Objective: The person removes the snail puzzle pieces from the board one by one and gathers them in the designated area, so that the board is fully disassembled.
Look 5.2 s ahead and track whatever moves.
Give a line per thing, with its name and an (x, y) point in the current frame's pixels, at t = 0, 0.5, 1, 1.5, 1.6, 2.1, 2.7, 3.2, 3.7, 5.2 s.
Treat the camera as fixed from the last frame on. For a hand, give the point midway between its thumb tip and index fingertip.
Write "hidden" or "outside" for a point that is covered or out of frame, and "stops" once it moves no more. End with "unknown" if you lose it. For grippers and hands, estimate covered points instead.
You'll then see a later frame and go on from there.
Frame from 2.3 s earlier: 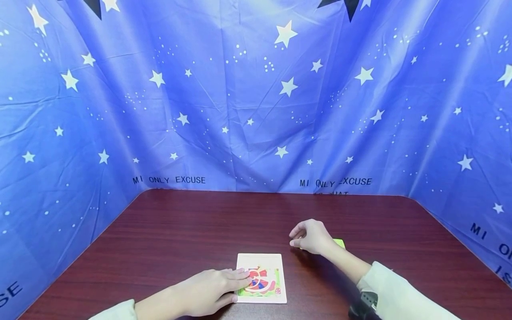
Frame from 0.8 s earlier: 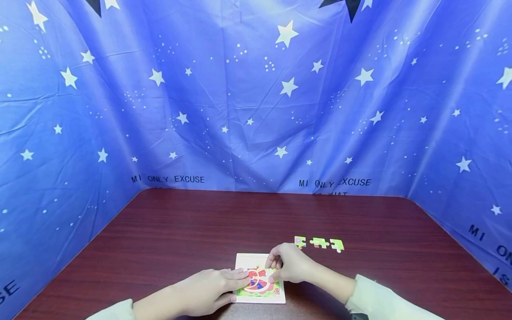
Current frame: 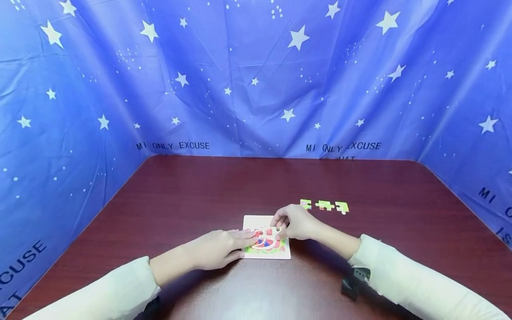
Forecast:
white, red and green puzzle edge piece: (279, 236) (280, 233) (280, 232) (280, 231) (280, 231) (280, 232) (280, 234) (279, 235) (279, 232) (312, 217)
left hand: (254, 249) (256, 246) (260, 242) (264, 243) stops
right hand: (279, 235) (279, 232) (280, 231) (280, 230) (280, 230) (282, 233) (282, 237) (281, 240) (281, 238) (317, 218)

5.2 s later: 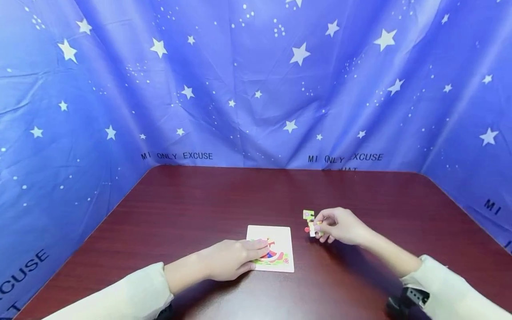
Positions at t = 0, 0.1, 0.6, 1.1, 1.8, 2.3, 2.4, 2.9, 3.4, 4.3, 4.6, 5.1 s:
white, red and green puzzle edge piece: (314, 228) (319, 228) (343, 226) (351, 231) (350, 229) (349, 227) (349, 228) (352, 231) stops
right hand: (320, 230) (323, 229) (349, 227) (356, 230) (355, 228) (355, 226) (354, 227) (349, 220) (317, 225) (277, 244) stops

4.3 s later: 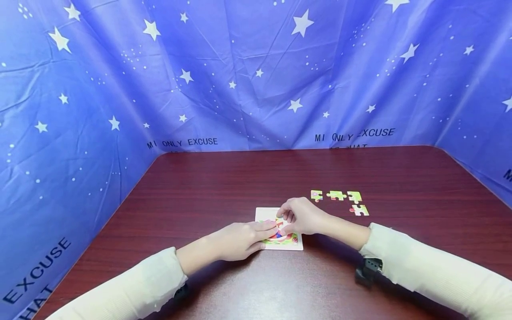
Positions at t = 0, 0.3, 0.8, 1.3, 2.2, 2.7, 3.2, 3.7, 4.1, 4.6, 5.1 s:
red striped puzzle piece with blue tab: (279, 227) (279, 227) (279, 229) (279, 228) (277, 226) (274, 227) (278, 225) (293, 222) (310, 219) (330, 217) (341, 213)
right hand: (285, 227) (284, 228) (284, 231) (284, 229) (283, 224) (278, 223) (282, 221) (296, 217) (313, 214) (332, 212) (345, 209)

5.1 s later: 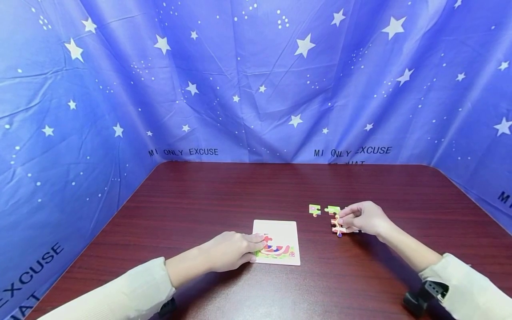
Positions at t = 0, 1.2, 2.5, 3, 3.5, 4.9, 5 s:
left hand: (266, 253) (264, 253) (265, 253) (265, 253) (264, 254) (261, 262) (261, 262)
right hand: (343, 223) (343, 223) (286, 235) (275, 243) (276, 244) (271, 239) (270, 238)

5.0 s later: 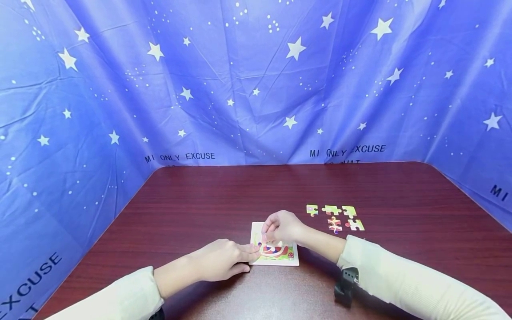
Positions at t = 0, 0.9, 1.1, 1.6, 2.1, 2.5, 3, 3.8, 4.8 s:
green puzzle edge piece with red tab: (264, 239) (274, 233) (280, 230) (304, 221) (315, 223) stops
left hand: (259, 263) (259, 264) (258, 263) (255, 263) (255, 262) (255, 262) (255, 262) (257, 263) (275, 264)
right hand: (267, 239) (278, 232) (285, 228) (309, 220) (322, 222) (321, 220) (321, 218) (292, 244) (291, 255)

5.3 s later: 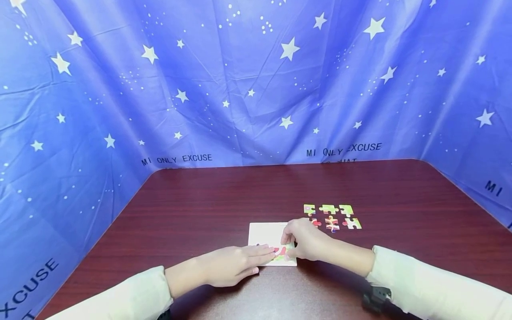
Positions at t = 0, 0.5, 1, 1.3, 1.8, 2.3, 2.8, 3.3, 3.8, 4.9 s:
green and pink puzzle corner piece: (286, 253) (286, 253) (285, 253) (285, 253) (289, 252) (305, 250) (336, 249) (357, 247) (361, 240) (358, 244)
right hand: (289, 253) (289, 253) (289, 250) (288, 248) (292, 246) (309, 244) (339, 243) (361, 242) (363, 236) (313, 234)

